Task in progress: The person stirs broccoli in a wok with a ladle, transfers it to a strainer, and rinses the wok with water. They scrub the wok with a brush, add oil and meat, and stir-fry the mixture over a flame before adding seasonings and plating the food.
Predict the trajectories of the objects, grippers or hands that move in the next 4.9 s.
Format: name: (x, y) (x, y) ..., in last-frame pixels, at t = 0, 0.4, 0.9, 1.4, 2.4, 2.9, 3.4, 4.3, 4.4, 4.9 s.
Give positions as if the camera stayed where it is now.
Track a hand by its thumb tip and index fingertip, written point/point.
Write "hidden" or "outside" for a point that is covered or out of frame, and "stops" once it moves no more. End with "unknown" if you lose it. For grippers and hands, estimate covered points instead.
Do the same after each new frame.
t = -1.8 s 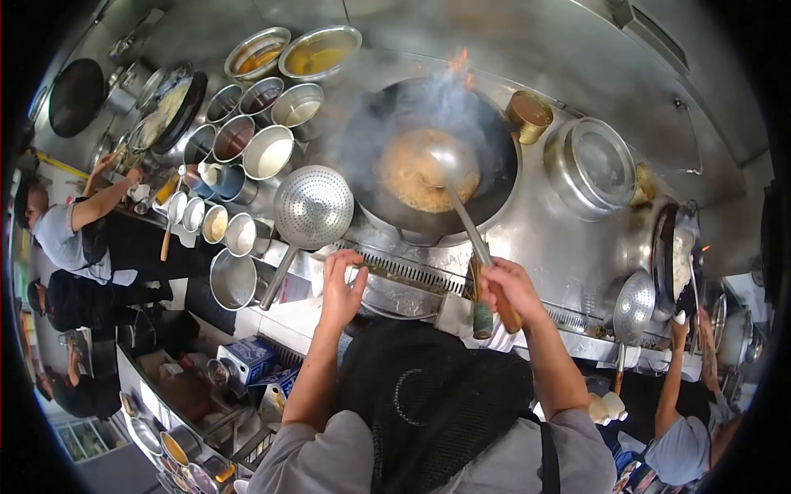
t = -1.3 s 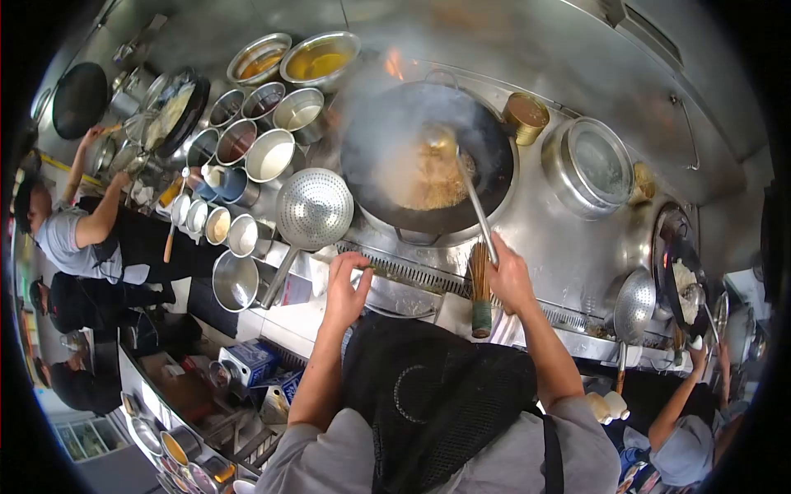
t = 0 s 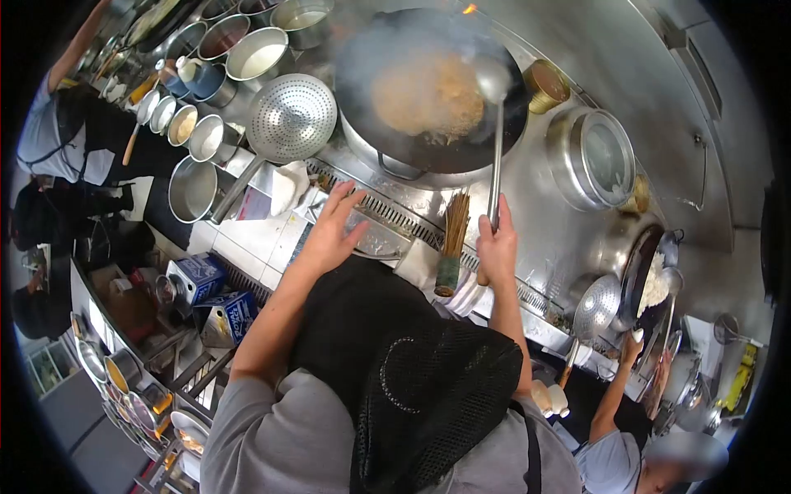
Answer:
steel ladle with wooden handle: (498, 158) (473, 131) (475, 176) (415, 74) (311, 62) (296, 56) (288, 57) (305, 64) (307, 63) (308, 71)
left hand: (364, 222)/(364, 190) (320, 210)/(317, 184) (234, 101)/(233, 85) (274, 71)/(273, 58) (296, 16)/(295, 9) (300, 10)/(294, 4) (287, 16)/(283, 14) (275, 60)/(275, 61) (274, 60)/(275, 61) (285, 17)/(284, 16)
right hand: (484, 217)/(501, 196) (463, 190)/(479, 168) (496, 255)/(499, 221) (392, 176)/(419, 146) (311, 122)/(333, 101) (311, 111)/(325, 91) (305, 108)/(313, 90) (303, 106)/(325, 97) (305, 108)/(326, 98) (319, 113)/(332, 99)

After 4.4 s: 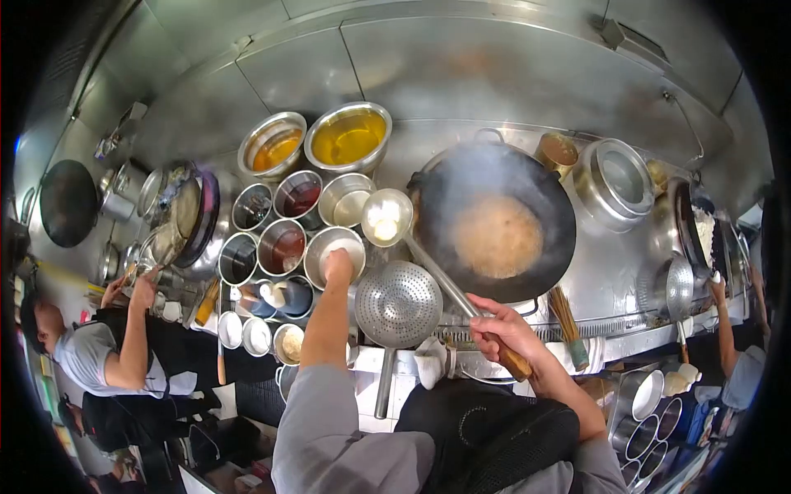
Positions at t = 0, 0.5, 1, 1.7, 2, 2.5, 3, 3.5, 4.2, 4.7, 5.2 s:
steel ladle with wooden handle: (440, 275) (446, 282) (558, 273) (563, 272) (545, 269) (543, 267) (543, 259) (595, 280) (564, 251) (550, 240) (590, 272)
white folded cloth: (430, 362) (430, 362) (430, 362) (434, 358) (443, 362) (458, 360) (483, 352) (508, 313) (508, 314) (513, 316) (521, 330)
left hand: (343, 254)/(342, 253) (352, 219)/(347, 217) (384, 309)/(374, 299) (443, 358)/(422, 349) (440, 353)/(435, 341) (457, 353)/(449, 337) (464, 340)/(476, 328) (512, 296)/(513, 294) (509, 297)/(508, 298) (512, 298)/(513, 296) (524, 315)/(526, 312)
right hand: (475, 318)/(467, 295) (487, 316)/(473, 295) (568, 319)/(572, 290) (579, 316)/(577, 288) (571, 295)/(561, 275) (560, 308)/(558, 283) (558, 288)/(553, 265) (647, 309)/(634, 295) (569, 306)/(578, 281) (566, 291)/(569, 268) (625, 331)/(623, 307)

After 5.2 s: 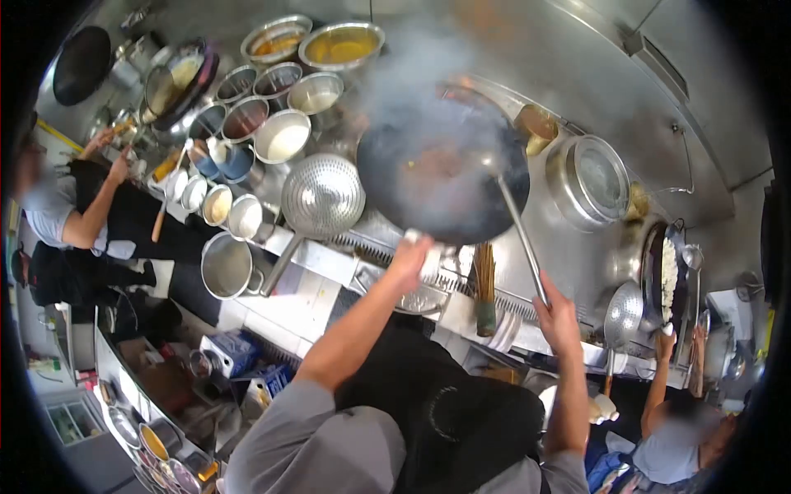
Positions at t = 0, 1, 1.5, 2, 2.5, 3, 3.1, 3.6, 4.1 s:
steel ladle with wooden handle: (517, 222) (486, 233) (483, 241) (488, 226) (427, 99) (352, 55) (373, 60) (458, 206) (476, 235)
white folded cloth: (424, 253) (427, 284) (435, 263) (433, 245) (433, 244) (433, 246) (433, 244) (422, 253) (419, 267)
left hand: (432, 239)/(437, 239) (434, 264)/(436, 262) (440, 243)/(444, 247) (439, 228)/(441, 230) (437, 223)/(427, 227) (437, 224)/(430, 226) (436, 220)/(429, 226) (429, 234)/(429, 235) (426, 249)/(429, 249)
right hand: (540, 304)/(545, 276) (517, 298)/(517, 269) (528, 297)/(523, 266) (497, 329)/(512, 300) (451, 173)/(457, 145) (382, 87)/(382, 69) (406, 118)/(408, 97) (482, 293)/(491, 263) (506, 309)/(508, 282)

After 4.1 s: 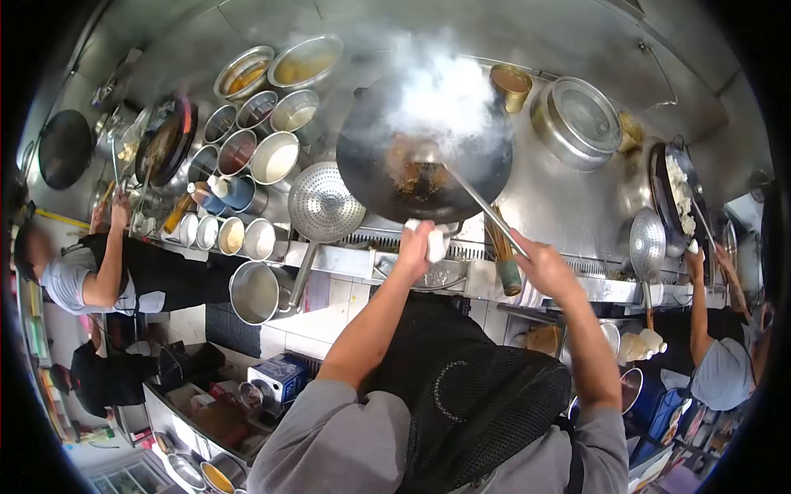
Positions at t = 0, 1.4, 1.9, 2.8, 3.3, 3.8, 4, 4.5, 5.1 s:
steel ladle with wooden handle: (472, 194) (482, 235) (487, 184) (514, 259) (479, 478) outside outside outside outside
large black wok: (424, 148) (428, 176) (430, 161) (472, 224) (488, 404) (456, 493) outside outside outside
white folded cloth: (430, 241) (424, 284) (427, 280) (374, 304) (367, 389) (381, 442) (390, 452) (380, 463) outside
left hand: (432, 222)/(435, 222) (432, 260)/(433, 251) (432, 256)/(433, 246) (389, 291)/(396, 278) (386, 391)/(394, 386) (396, 452)/(406, 448) (399, 462)/(411, 460) (385, 476)/(388, 475) outside
right hand: (520, 258)/(515, 231) (546, 282)/(537, 251) (522, 271)/(525, 243) (478, 346)/(508, 325) (405, 493)/outside outside outside outside outside

